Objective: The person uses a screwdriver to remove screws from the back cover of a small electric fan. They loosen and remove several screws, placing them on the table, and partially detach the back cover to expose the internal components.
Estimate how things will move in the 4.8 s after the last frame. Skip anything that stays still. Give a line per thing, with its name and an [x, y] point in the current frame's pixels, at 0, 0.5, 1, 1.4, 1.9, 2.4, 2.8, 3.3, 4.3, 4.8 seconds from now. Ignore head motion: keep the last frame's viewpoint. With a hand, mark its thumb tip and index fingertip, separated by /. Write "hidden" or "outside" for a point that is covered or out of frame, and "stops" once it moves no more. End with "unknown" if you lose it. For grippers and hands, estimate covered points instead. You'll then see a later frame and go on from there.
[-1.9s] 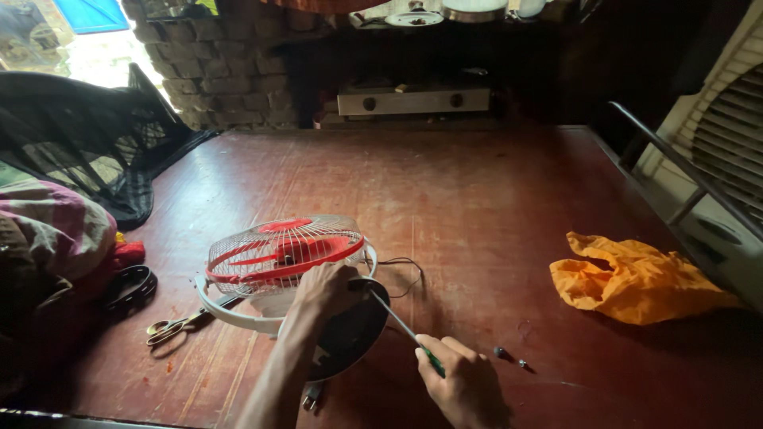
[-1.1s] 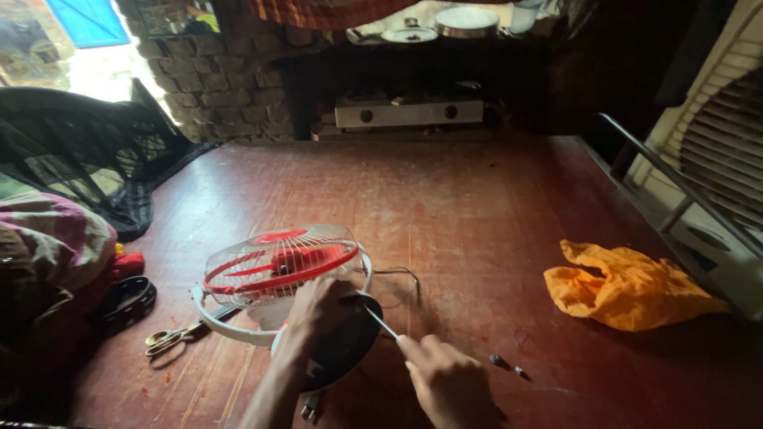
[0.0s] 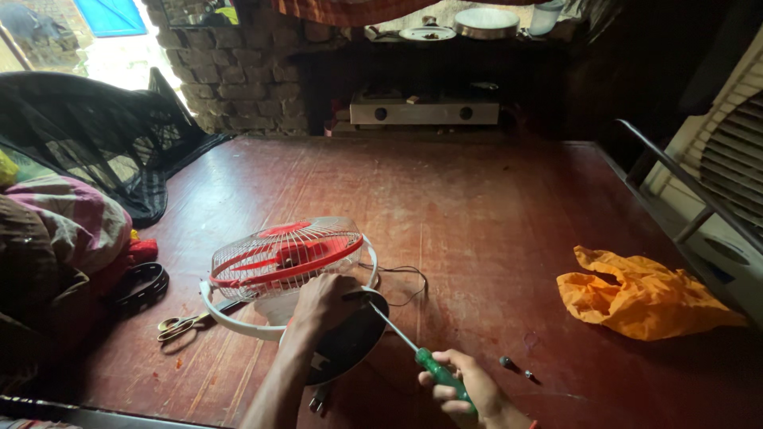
right hand: [433, 356]/[426, 354] [433, 362]/[435, 341] [435, 368]/[431, 341] [437, 354]/[444, 360] [435, 358]/[437, 355] [438, 366]/[442, 338] [442, 365]/[435, 351] [444, 357]/[444, 356] [446, 376]/[456, 363] [449, 380]/[459, 364]

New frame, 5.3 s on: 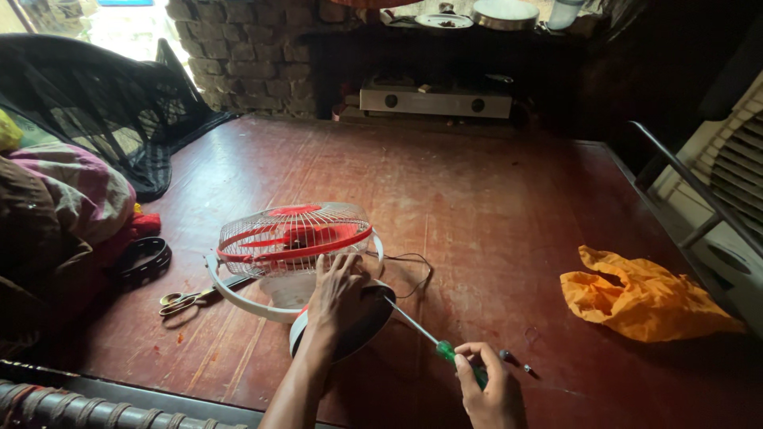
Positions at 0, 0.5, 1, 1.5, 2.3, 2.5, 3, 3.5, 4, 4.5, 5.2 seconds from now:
green-handled screwdriver: [440, 346] [445, 344] [444, 346] [456, 373] [416, 276] [433, 290] [475, 366] [421, 390] [403, 369] [378, 327] [355, 315]
left hand: [376, 294]/[368, 281] [375, 296]/[369, 283] [379, 296]/[367, 283] [375, 298]/[367, 283] [379, 295]/[371, 284] [383, 297]/[372, 284] [373, 280]/[362, 290] [370, 279]/[360, 290] [366, 276]/[364, 284] [352, 282]/[357, 280] [353, 288]/[358, 284]
right hand: [459, 358]/[460, 354] [460, 354]/[459, 358] [457, 359]/[463, 346] [465, 379]/[465, 364] [388, 290]/[404, 300] [405, 302]/[423, 310] [462, 375]/[480, 380] [414, 390]/[429, 398] [402, 375]/[420, 379] [370, 329]/[387, 314] [360, 302]/[375, 303]

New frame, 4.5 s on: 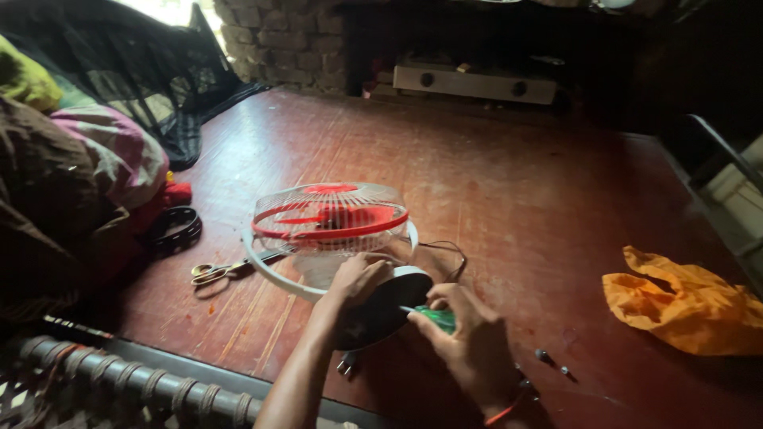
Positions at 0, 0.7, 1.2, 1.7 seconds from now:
green-handled screwdriver: [423, 312] [399, 299] [399, 299] [449, 350]
right hand: [415, 314]/[433, 300] [404, 286]/[420, 288] [403, 288]/[418, 292] [470, 347]/[480, 363]

